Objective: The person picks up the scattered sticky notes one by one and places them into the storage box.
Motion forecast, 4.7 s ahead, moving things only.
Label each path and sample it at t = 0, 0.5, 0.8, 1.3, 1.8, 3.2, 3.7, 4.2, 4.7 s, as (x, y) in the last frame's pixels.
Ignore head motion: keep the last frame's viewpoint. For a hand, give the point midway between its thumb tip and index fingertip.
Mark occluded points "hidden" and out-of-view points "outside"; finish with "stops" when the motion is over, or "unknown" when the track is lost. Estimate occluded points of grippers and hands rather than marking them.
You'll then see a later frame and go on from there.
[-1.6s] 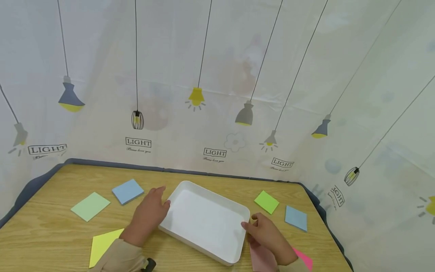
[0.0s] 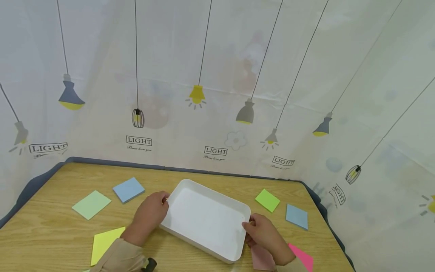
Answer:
white rectangular storage tray: (205, 219) (204, 218) (204, 217) (202, 215) (202, 213) (202, 208) stops
right hand: (243, 221) (240, 218) (240, 216) (239, 211) (238, 208) (238, 203) (238, 202) (249, 193) (260, 190)

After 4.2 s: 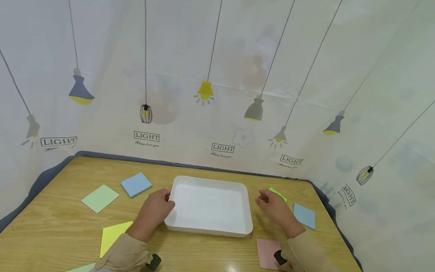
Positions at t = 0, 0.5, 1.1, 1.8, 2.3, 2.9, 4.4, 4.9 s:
neon green sticky note pad: (277, 194) (277, 194) (272, 197) (272, 200) (274, 202) (276, 203) (265, 188) (241, 185)
right hand: (256, 192) (266, 189) (266, 193) (269, 194) (270, 196) (275, 194) (266, 179) (244, 176)

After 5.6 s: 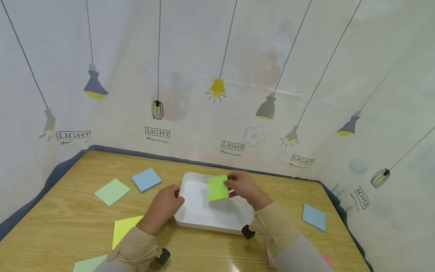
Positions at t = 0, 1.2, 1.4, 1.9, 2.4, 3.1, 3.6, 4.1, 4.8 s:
neon green sticky note pad: (218, 188) (194, 192) (194, 195) stops
right hand: (223, 179) (202, 186) (203, 188) (203, 189) (203, 189) (214, 184) (253, 183) (284, 190) (308, 202)

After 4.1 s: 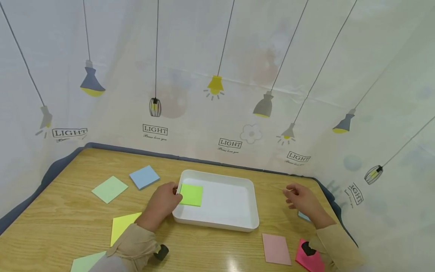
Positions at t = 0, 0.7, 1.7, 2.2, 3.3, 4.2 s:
blue sticky note pad: (306, 216) (306, 216) (309, 217) (310, 217) (307, 213) (282, 194)
right hand: (281, 187) (304, 198) (301, 208) (304, 207) (304, 200) (283, 183)

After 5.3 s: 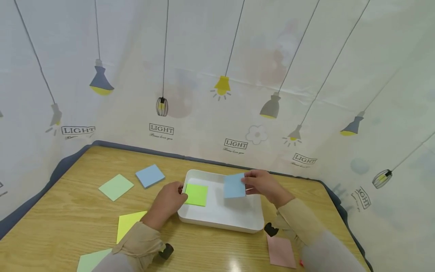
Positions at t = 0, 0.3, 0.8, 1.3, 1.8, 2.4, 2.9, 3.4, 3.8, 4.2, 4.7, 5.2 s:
blue sticky note pad: (235, 186) (223, 185) (207, 187) (200, 189) (197, 191) stops
right hand: (241, 177) (230, 177) (215, 180) (209, 181) (206, 183) (207, 188) (209, 188) (220, 187) (243, 189) (261, 195) (272, 212) (270, 237)

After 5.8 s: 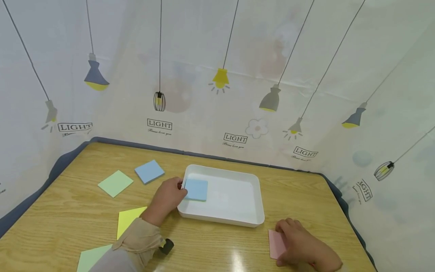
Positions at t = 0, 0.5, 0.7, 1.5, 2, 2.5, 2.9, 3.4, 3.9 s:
pale pink sticky note pad: (279, 245) (281, 246) (281, 246) (282, 242) (284, 242) (285, 238) (286, 228) (280, 217) (275, 204)
right hand: (273, 242) (276, 243) (277, 243) (277, 241) (280, 229) (283, 224) (283, 215) (278, 205) (274, 192)

